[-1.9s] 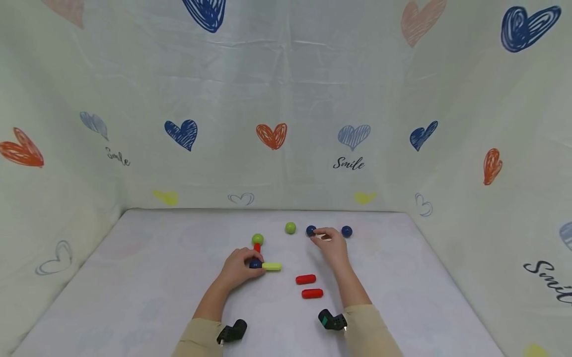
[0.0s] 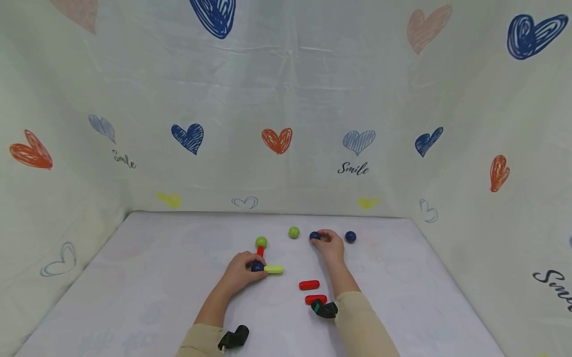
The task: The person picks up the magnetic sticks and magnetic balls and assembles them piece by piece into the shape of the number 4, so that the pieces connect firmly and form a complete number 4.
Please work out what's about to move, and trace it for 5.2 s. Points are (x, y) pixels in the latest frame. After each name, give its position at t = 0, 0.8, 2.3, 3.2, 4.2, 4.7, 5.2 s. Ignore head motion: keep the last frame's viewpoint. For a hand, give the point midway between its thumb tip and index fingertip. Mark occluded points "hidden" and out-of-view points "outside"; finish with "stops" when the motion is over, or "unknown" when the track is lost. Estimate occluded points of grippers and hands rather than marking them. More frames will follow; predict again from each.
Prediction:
blue magnetic ball: (315, 237) (310, 241) (293, 261) (291, 267) stops
right hand: (313, 238) (308, 240) (290, 262) (286, 269) (287, 271) (300, 275) (301, 283)

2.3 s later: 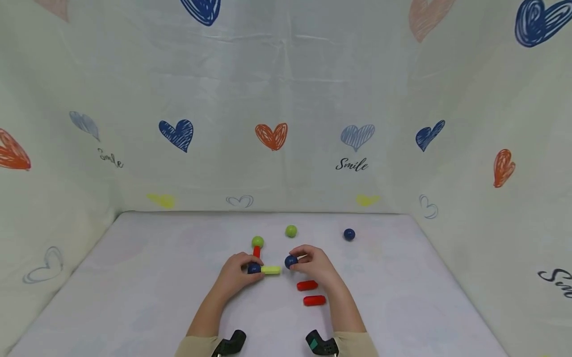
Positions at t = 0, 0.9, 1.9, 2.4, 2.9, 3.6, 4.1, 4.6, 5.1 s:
red magnetic stick: (307, 286) (307, 286) (307, 286) (307, 286) (307, 286) (306, 285) (306, 283) (306, 280) (302, 265)
right hand: (287, 263) (283, 270) (284, 273) (297, 276) (299, 284) (299, 289) (299, 287) (300, 284) (296, 267)

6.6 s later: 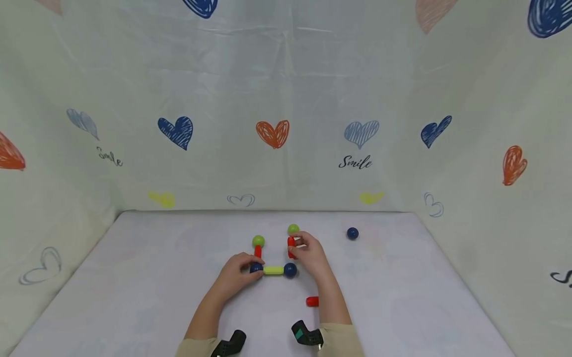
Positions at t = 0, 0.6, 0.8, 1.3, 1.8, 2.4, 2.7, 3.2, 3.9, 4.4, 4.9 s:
blue magnetic ball: (290, 270) (290, 270) (290, 270) (290, 270) (290, 270) (280, 273) stops
red magnetic stick: (291, 247) (291, 251) (290, 251) (289, 253) (288, 252) (281, 255) stops
left hand: (260, 272) (261, 273) (261, 273) (260, 272) (259, 270) (258, 264) (262, 267) (269, 273) (273, 273) stops
right hand: (287, 244) (287, 248) (286, 248) (284, 250) (282, 250) (276, 252) (275, 253) (279, 253) (301, 237) (315, 237) (305, 233)

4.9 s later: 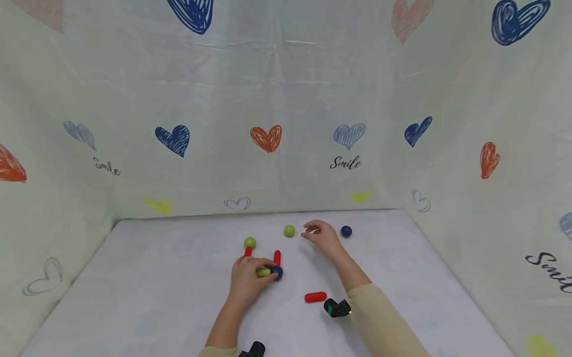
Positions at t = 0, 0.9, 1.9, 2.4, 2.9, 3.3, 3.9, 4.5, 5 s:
green magnetic ball: (290, 231) (289, 231) (289, 232) (292, 233) (288, 235) (283, 236) (278, 241) stops
right hand: (301, 232) (287, 230) (286, 233) (287, 233) (284, 235) (279, 234) (272, 237) stops

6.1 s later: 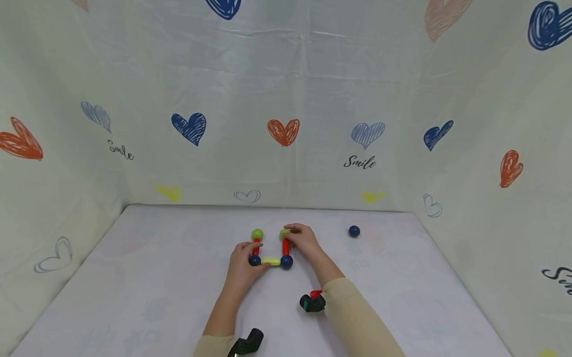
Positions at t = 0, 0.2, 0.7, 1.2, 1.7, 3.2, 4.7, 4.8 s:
right hand: (281, 233) (281, 233) (286, 233) (292, 238) (296, 252) (312, 294) (304, 281) (302, 280)

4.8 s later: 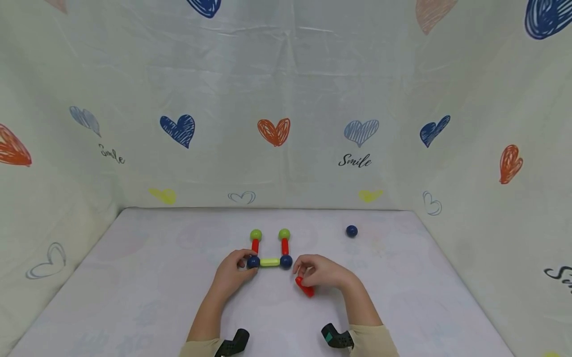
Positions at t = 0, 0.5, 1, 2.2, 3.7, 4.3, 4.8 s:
red magnetic stick: (305, 287) (297, 283) (293, 281) (288, 279) stops
right hand: (297, 282) (291, 278) (288, 275) (283, 275) (283, 274) (291, 265) (311, 251)

